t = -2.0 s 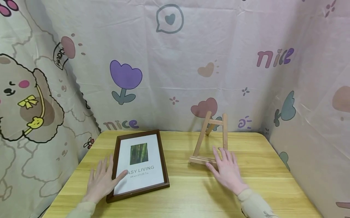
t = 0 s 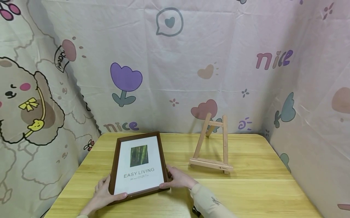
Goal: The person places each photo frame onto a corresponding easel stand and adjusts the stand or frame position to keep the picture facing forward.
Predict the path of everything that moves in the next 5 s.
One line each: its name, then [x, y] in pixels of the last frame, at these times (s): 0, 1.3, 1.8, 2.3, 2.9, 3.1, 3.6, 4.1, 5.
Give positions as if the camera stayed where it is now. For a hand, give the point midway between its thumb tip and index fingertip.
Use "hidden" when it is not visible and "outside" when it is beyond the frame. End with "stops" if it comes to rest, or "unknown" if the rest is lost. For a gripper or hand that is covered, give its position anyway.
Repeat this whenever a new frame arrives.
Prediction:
brown wooden photo frame: [139, 166] [139, 166] [138, 165] [138, 163] [138, 162] [138, 162] [138, 158] [141, 153] [145, 146]
right hand: [159, 177] [159, 179] [159, 178] [158, 176] [157, 176] [157, 176] [159, 174] [162, 170] [168, 165]

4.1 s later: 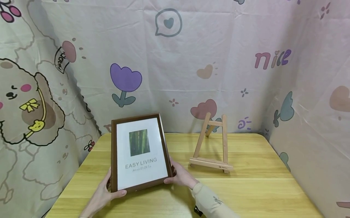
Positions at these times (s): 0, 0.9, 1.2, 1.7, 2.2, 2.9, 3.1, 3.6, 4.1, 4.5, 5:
brown wooden photo frame: [141, 153] [145, 146] [148, 144] [152, 139] [158, 136] [167, 133] [169, 132] [174, 130] [183, 128] [189, 127] [196, 125]
right hand: [162, 169] [168, 165] [170, 164] [176, 162] [183, 160] [191, 159] [193, 159] [198, 158] [206, 157] [213, 157] [219, 156]

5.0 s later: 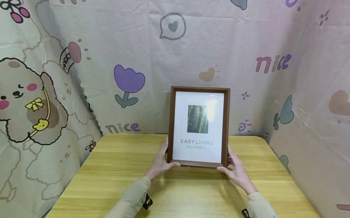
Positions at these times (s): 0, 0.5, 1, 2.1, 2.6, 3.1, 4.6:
brown wooden photo frame: [198, 127] [203, 126] [209, 126] [215, 127] stops
small light wooden easel: [216, 144] [216, 144] [216, 144] [216, 144] [216, 144] [216, 144] [212, 165]
left hand: [171, 151] [176, 149] [181, 148] [187, 148] [188, 147] [189, 148] [189, 153]
right hand: [221, 157] [225, 157] [230, 157] [233, 160] [234, 160] [234, 161] [231, 159]

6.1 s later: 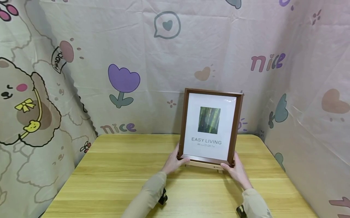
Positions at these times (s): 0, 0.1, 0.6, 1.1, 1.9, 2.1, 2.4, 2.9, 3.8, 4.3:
brown wooden photo frame: [209, 128] [208, 128] [205, 127] [203, 127] [198, 127] [197, 127] [195, 127] [192, 127] [187, 127] [186, 127]
small light wooden easel: [204, 165] [204, 165] [201, 165] [199, 165] [195, 166] [194, 165] [192, 166] [189, 165] [186, 166] [185, 166]
left hand: [181, 150] [181, 150] [179, 150] [176, 151] [171, 152] [170, 152] [168, 153] [166, 152] [162, 153] [160, 153]
right hand: [224, 157] [224, 157] [222, 157] [220, 156] [215, 156] [214, 155] [212, 155] [209, 155] [205, 154] [203, 154]

